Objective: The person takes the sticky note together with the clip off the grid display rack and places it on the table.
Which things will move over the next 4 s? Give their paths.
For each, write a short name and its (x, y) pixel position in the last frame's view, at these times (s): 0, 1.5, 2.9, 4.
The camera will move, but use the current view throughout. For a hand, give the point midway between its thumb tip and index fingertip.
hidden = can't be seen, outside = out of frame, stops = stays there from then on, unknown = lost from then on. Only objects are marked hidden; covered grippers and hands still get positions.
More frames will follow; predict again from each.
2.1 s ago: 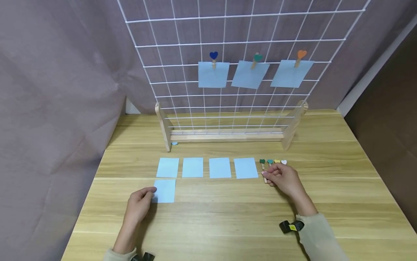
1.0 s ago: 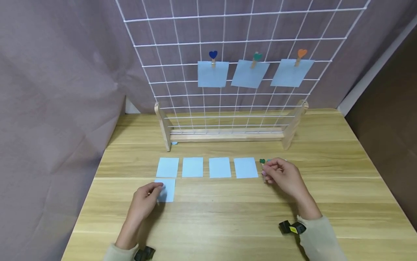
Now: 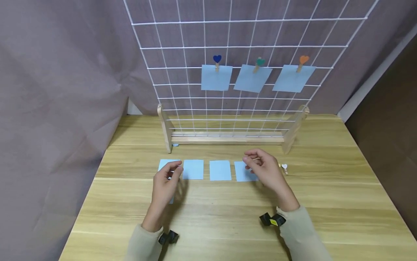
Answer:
left hand: (189, 165) (194, 134) (202, 115) (204, 86)
right hand: (250, 156) (247, 121) (232, 83) (224, 60)

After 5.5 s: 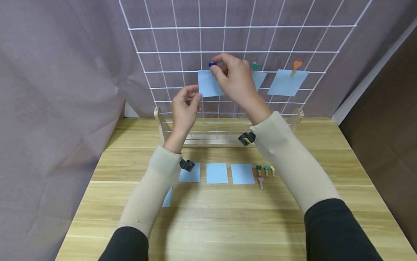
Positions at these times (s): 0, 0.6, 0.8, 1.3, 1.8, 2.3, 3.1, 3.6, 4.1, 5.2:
light blue sticky note: (212, 83) (211, 82) (210, 84) (207, 91) (203, 98) (201, 103) (197, 113) (196, 123) (197, 131) (191, 146)
dark blue heart clip: (212, 67) (213, 66) (216, 64) (225, 68) (236, 77) (241, 87) (247, 102) (252, 112) (259, 124) (263, 140)
left hand: (207, 91) (206, 91) (204, 92) (200, 100) (197, 106) (195, 111) (192, 120) (192, 130) (193, 138) (188, 153)
right hand: (218, 63) (220, 64) (222, 63) (231, 67) (242, 76) (246, 86) (252, 100) (257, 110) (264, 121) (268, 139)

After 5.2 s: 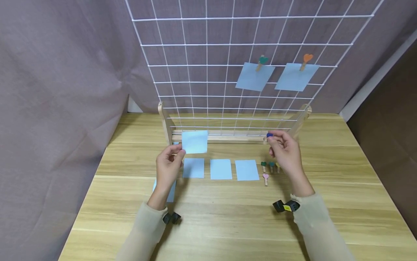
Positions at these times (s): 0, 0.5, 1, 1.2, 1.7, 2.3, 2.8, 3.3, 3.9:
light blue sticky note: (195, 142) (194, 149) (193, 157) (192, 161) (191, 171) (194, 185) (193, 189) stops
dark blue heart clip: (268, 137) (269, 144) (270, 151) (266, 153) (267, 160) (269, 165) (270, 170) (272, 175) (271, 178)
left hand: (192, 149) (190, 156) (190, 163) (188, 166) (187, 176) (191, 188) (190, 193) (191, 196) (189, 197)
right hand: (274, 135) (276, 142) (276, 148) (274, 151) (274, 157) (276, 162) (277, 167) (278, 171) (278, 175)

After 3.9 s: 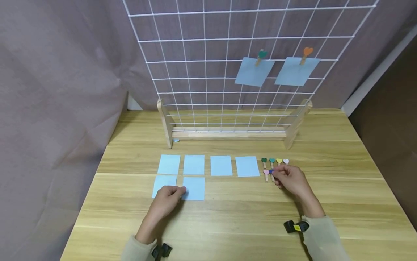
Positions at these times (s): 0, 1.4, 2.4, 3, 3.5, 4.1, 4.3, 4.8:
left hand: (190, 194) (200, 182) (209, 141) (215, 123) (223, 117) (231, 104) (232, 98) (238, 88)
right hand: (279, 171) (279, 162) (276, 129) (274, 111) (275, 98) (276, 80) (276, 74) (275, 59)

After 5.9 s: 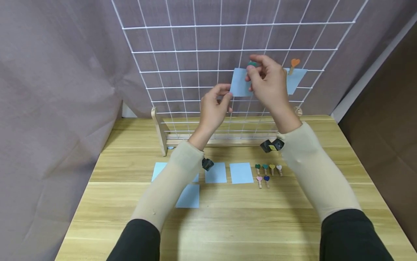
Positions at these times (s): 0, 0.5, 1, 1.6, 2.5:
light blue sticky note: (243, 83) (244, 83) (244, 83) (245, 84) (241, 93)
left hand: (239, 91) (238, 91) (238, 91) (239, 92) (233, 100)
right hand: (255, 62) (257, 63) (258, 64) (260, 65) (264, 62)

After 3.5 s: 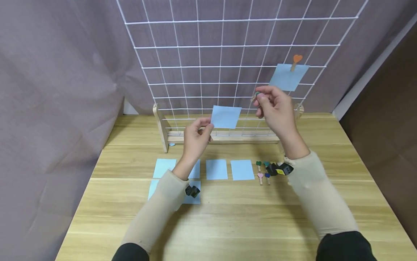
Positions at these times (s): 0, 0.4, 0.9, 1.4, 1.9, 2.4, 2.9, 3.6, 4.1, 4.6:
light blue sticky note: (225, 117) (225, 123) (222, 126) (222, 132) (215, 136) (210, 141) (210, 147) (210, 156) (213, 162) (214, 169)
teal green heart clip: (255, 96) (255, 102) (257, 109) (257, 118) (257, 126) (257, 132) (258, 137) (260, 146) (263, 153) (264, 159)
left hand: (220, 122) (219, 128) (216, 132) (216, 137) (211, 142) (207, 147) (207, 154) (207, 161) (209, 167) (210, 175)
right hand: (264, 93) (263, 98) (265, 105) (263, 115) (263, 123) (263, 129) (264, 134) (266, 144) (267, 150) (269, 154)

